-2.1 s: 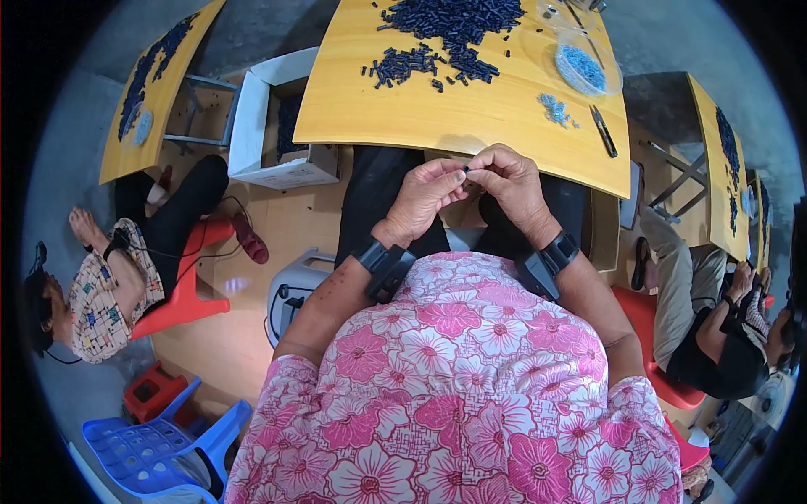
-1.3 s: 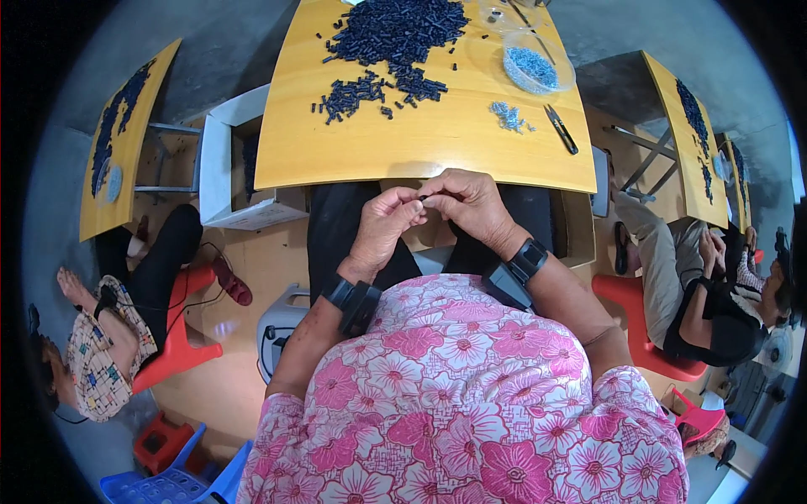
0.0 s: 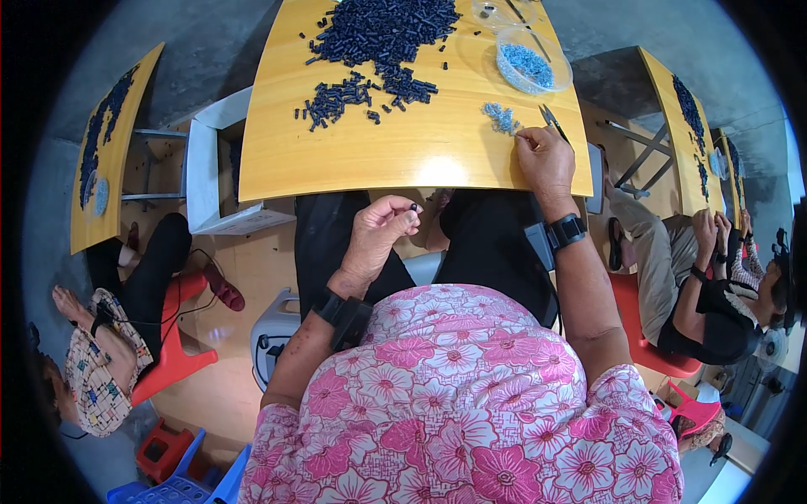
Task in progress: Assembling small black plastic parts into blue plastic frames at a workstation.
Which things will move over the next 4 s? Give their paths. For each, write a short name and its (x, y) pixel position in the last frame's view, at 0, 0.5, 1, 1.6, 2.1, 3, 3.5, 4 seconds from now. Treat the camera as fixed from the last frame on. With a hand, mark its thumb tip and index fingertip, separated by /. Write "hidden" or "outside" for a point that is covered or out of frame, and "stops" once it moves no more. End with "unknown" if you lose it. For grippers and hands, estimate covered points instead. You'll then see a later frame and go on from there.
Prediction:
tiny light blue plastic insert: hidden (518, 139) (500, 145) (424, 200) hidden hidden hidden hidden
right hand: (523, 138)/(522, 137) (524, 141)/(525, 141) (504, 150)/(506, 147) (435, 200)/(431, 191) (433, 210)/(425, 197) (423, 202)/(415, 196) (419, 208)/(412, 201) (418, 206)/(412, 201)

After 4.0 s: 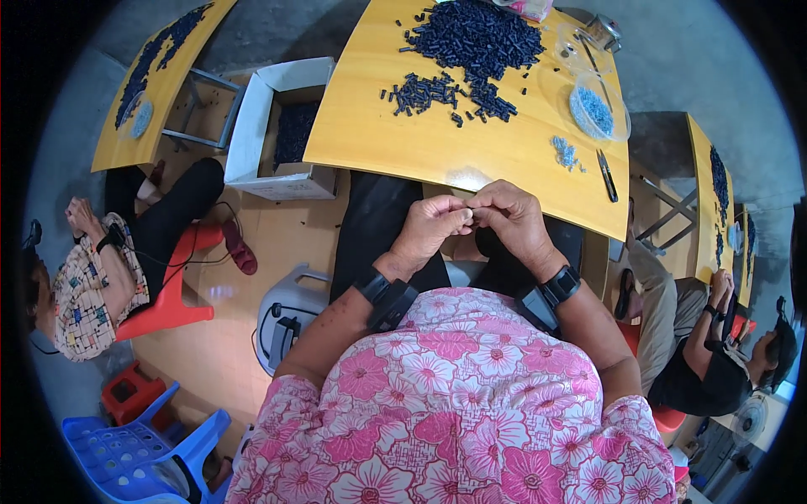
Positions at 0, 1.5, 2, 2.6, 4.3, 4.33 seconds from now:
small black plastic part: (469, 209) (478, 208) (473, 210) (475, 211) (481, 221) (480, 221)
small black plastic cap: hidden (492, 139) hidden hidden (482, 215) (482, 216)
left hand: (466, 214)/(474, 211) (473, 215)/(480, 212) (472, 218)/(477, 215) (475, 218)/(480, 213) (481, 227)/(480, 224) (481, 228)/(481, 224)
right hand: (477, 211)/(472, 205) (498, 145)/(498, 141) (495, 159)/(495, 149) (513, 182)/(505, 179) (491, 207)/(484, 208) (491, 207)/(484, 208)

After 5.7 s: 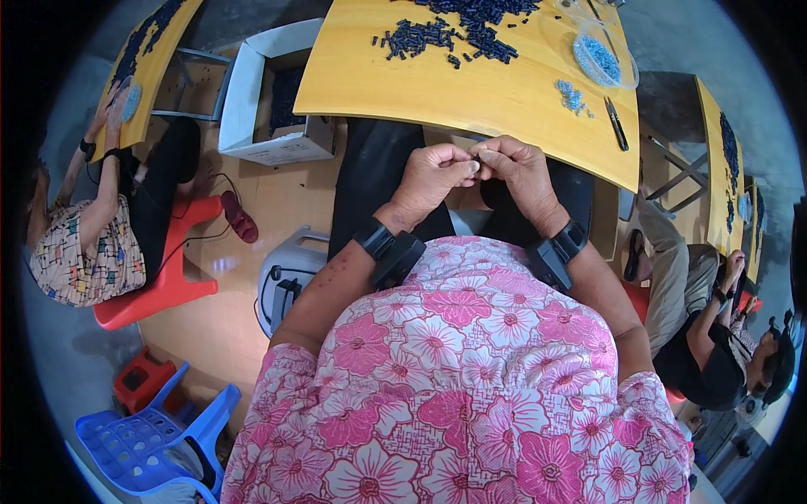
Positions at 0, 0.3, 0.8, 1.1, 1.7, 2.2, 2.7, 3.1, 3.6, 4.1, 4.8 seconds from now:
left hand: (472, 165)/(475, 166) (470, 166)/(476, 167) (467, 164)/(474, 167) (462, 164)/(472, 165) (468, 171)/(476, 173) (469, 174)/(475, 177) (470, 166)/(475, 162) (471, 167)/(475, 162) (481, 163)/(484, 142) (486, 170)/(484, 147) (486, 166)/(487, 151)
right hand: (484, 154)/(475, 152) (484, 157)/(475, 155) (479, 166)/(468, 152) (478, 168)/(467, 152) (484, 161)/(473, 159) (482, 167)/(474, 166) (484, 154)/(471, 172) (486, 153)/(474, 171) (481, 159)/(470, 160) stops

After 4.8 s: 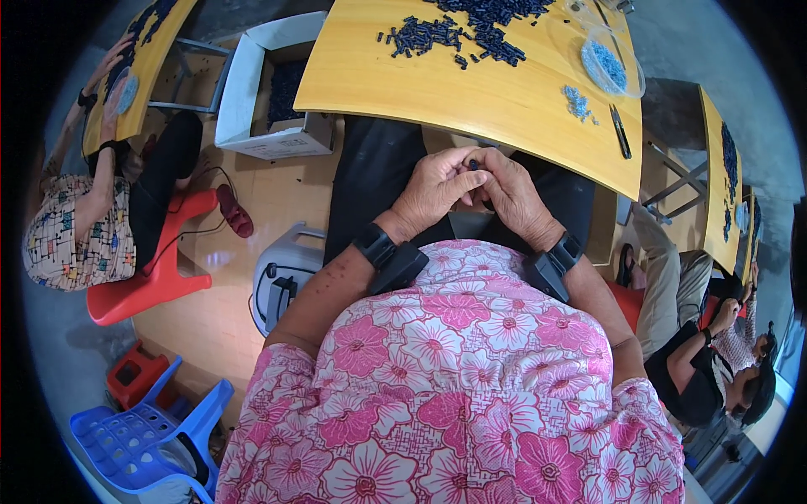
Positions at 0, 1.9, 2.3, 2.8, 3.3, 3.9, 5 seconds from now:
small black plastic part: hidden hidden hidden hidden (490, 65) hidden (481, 155)
left hand: (486, 175)/(487, 157) (448, 145)/(459, 137) (462, 151)/(473, 146) (462, 154)/(475, 149) (469, 156)/(480, 155) (468, 154)/(479, 149) (470, 154)/(477, 156)
right hand: (481, 173)/(469, 165) (645, 214)/(639, 206) (631, 179)/(627, 175) (501, 90)/(501, 72) (494, 69)/(488, 59) (498, 97)/(497, 92) (490, 157)/(478, 136)

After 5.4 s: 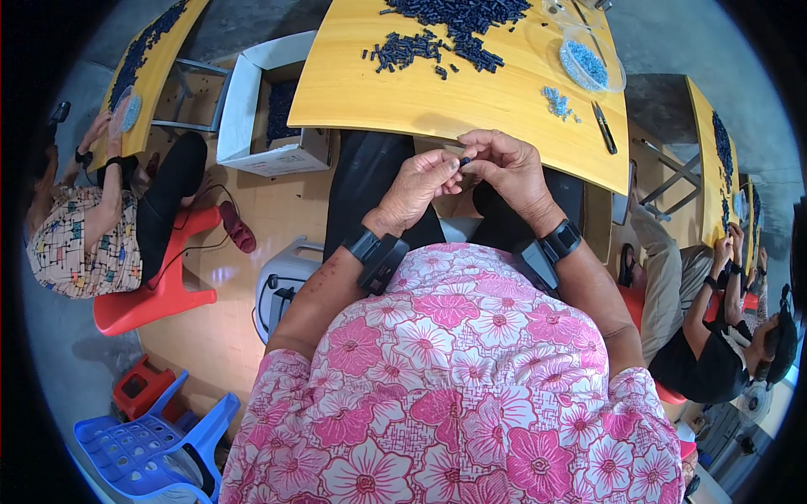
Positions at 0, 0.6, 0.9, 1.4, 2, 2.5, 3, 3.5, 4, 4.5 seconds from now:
right hand: (468, 168)/(462, 144) (467, 167)/(465, 159) (463, 167)/(459, 157) (468, 164)/(462, 155) (467, 164)/(459, 156) (465, 168)/(457, 161) (554, 132)/(556, 128) (567, 129)/(568, 129) (567, 128)/(569, 124) (566, 132)/(568, 132)

